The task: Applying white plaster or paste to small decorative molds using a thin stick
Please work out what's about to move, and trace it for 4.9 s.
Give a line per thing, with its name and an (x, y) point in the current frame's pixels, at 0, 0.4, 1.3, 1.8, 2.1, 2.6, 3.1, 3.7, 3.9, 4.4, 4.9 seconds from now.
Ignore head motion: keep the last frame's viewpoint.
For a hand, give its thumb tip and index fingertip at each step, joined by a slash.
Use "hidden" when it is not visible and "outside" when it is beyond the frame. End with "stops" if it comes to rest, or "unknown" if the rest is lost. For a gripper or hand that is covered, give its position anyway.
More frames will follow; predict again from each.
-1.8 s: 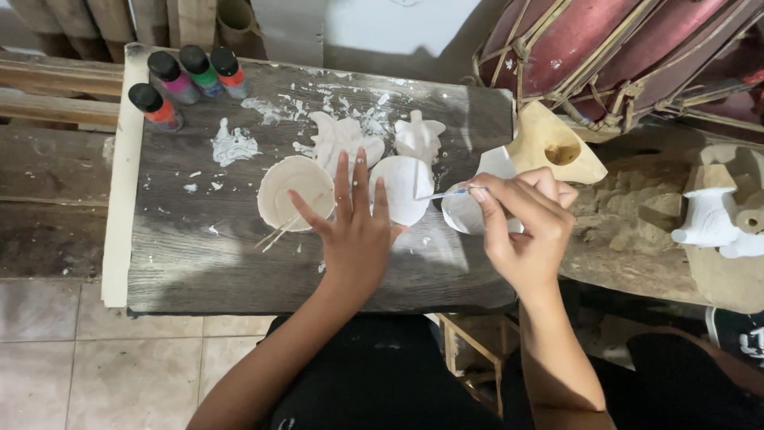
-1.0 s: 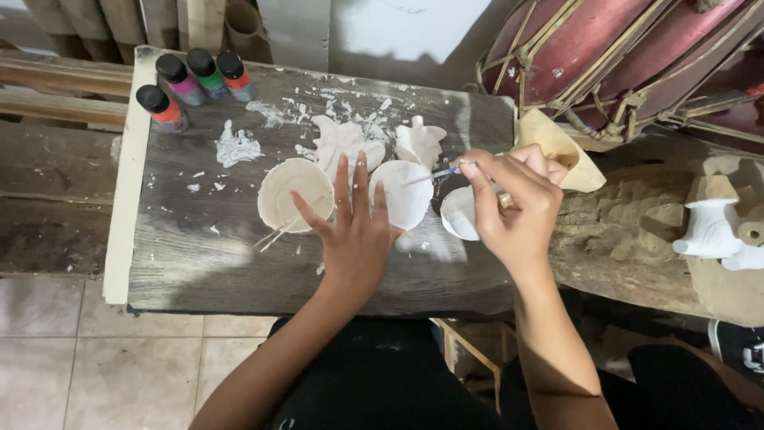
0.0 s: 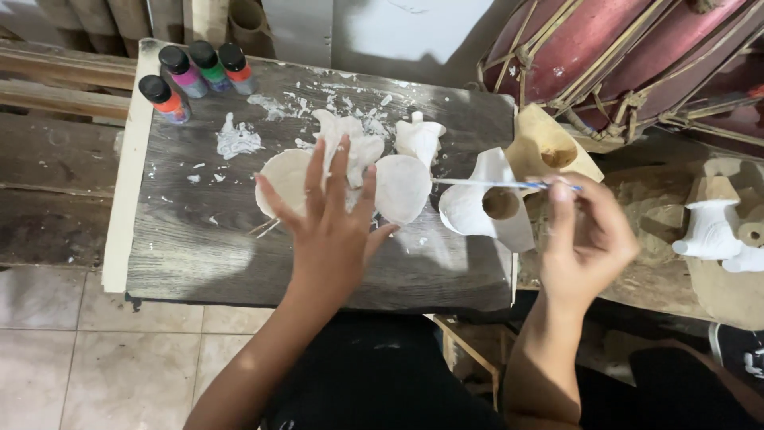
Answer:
thin blue-handled paintbrush: (504, 184) (492, 221) (359, 228) (308, 204) (285, 209) (361, 218) (393, 195) (386, 195) (382, 179) stops
paper cup of white paste with sticks: (289, 183) (289, 183) (298, 192) (299, 208) (297, 213) (303, 201) (292, 188) stops
left hand: (398, 230)/(373, 169) (275, 200)/(266, 200) (297, 239)/(265, 133) (313, 228)/(276, 174) (309, 228)/(277, 185) (302, 225)/(265, 148) (296, 215)/(252, 129) stops
right hand: (559, 186)/(560, 178) (553, 230)/(552, 233) (393, 248)/(385, 238) (313, 215)/(306, 208) (284, 217)/(280, 207) (401, 239)/(399, 233) (418, 208)/(421, 204) (410, 207)/(407, 203) (408, 194)/(405, 191) stops

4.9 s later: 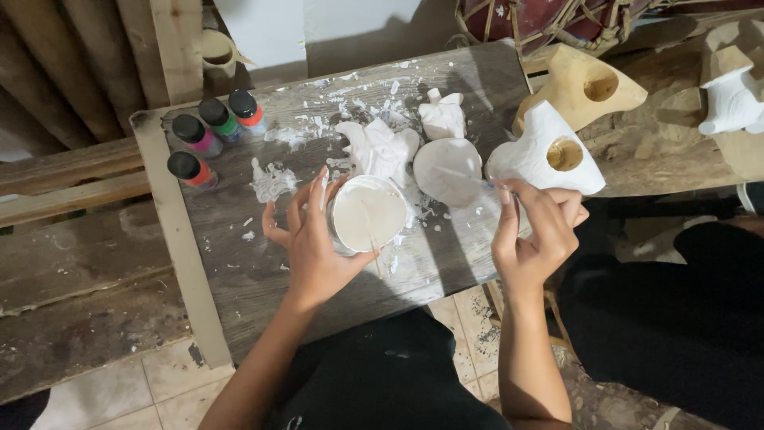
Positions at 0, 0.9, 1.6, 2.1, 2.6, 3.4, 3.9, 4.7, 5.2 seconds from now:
thin blue-handled paintbrush: (475, 179) (482, 190) (491, 199) (495, 206) (492, 204) (489, 193) (550, 177) (647, 182) (513, 207)
paper cup of white paste with sticks: (368, 215) (370, 216) (377, 221) (378, 224) (381, 225) (382, 226) (378, 218) (410, 209) (476, 223)
left hand: (377, 241)/(322, 175) (376, 243)/(321, 179) (383, 254)/(333, 180) (384, 257)/(333, 184) (384, 260)/(338, 185) (382, 253)/(337, 187) (388, 245)/(329, 180) (431, 233)/(344, 188) (490, 229)/(449, 214)
right hand: (506, 186)/(500, 184) (509, 195)/(507, 191) (514, 205)/(509, 200) (519, 216)/(516, 213) (518, 213)/(514, 209) (504, 194)/(501, 191) (601, 191)/(596, 185) (737, 202)/(724, 195) (532, 215)/(529, 211)

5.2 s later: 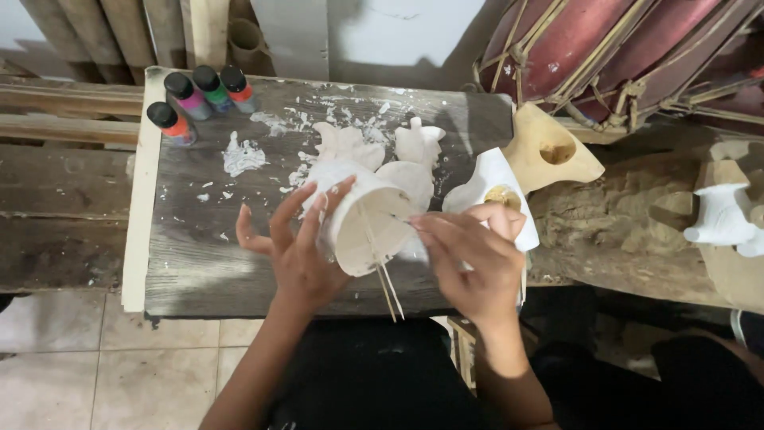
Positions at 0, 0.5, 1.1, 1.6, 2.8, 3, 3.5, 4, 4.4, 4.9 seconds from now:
thin blue-handled paintbrush: (403, 220) (425, 207) (476, 197) (460, 200) (456, 199) (458, 196) (444, 205) (443, 209) (440, 206) (433, 191)
paper cup of white paste with sticks: (365, 225) (371, 211) (345, 197) (336, 196) (314, 204) stops
left hand: (391, 242)/(324, 199) (377, 220)/(314, 180) (365, 221)/(285, 161) (357, 218)/(280, 159) (346, 234)/(276, 165) (345, 232)/(267, 163) (341, 235)/(256, 168) (342, 233)/(256, 167) (338, 240)/(283, 172) (341, 236)/(274, 170)
right hand: (421, 233)/(417, 227) (458, 209)/(448, 205) (516, 194)/(514, 189) (492, 198)/(487, 195) (482, 201)/(476, 197) (485, 196)/(480, 191) (472, 204)/(464, 202) (470, 208)/(459, 208) (472, 206)/(457, 207) (462, 191)/(451, 192)

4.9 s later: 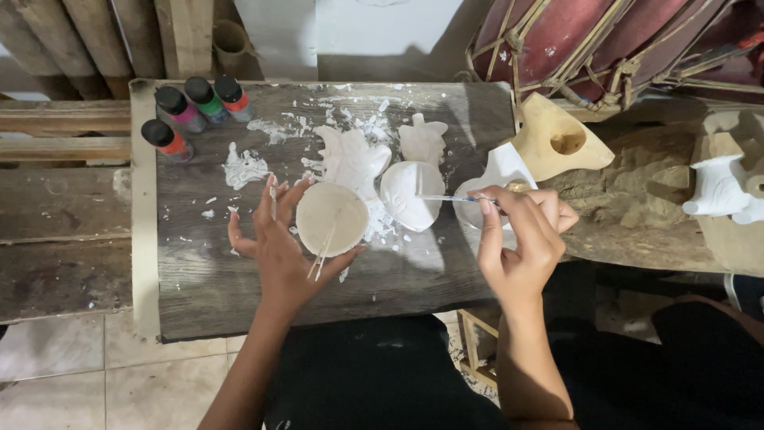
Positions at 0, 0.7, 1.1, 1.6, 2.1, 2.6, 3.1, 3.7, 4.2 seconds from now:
thin blue-handled paintbrush: (458, 198) (449, 186) (446, 184) (440, 171) (426, 169) (427, 197) (426, 198) (419, 199) (438, 203)
right hand: (488, 198)/(476, 199) (479, 184)/(467, 184) (476, 182)/(459, 185) (463, 169)/(449, 170) (443, 163)/(432, 165) (449, 186)/(440, 192) (448, 188)/(439, 191) (443, 188)/(432, 196) (462, 198)/(455, 197)

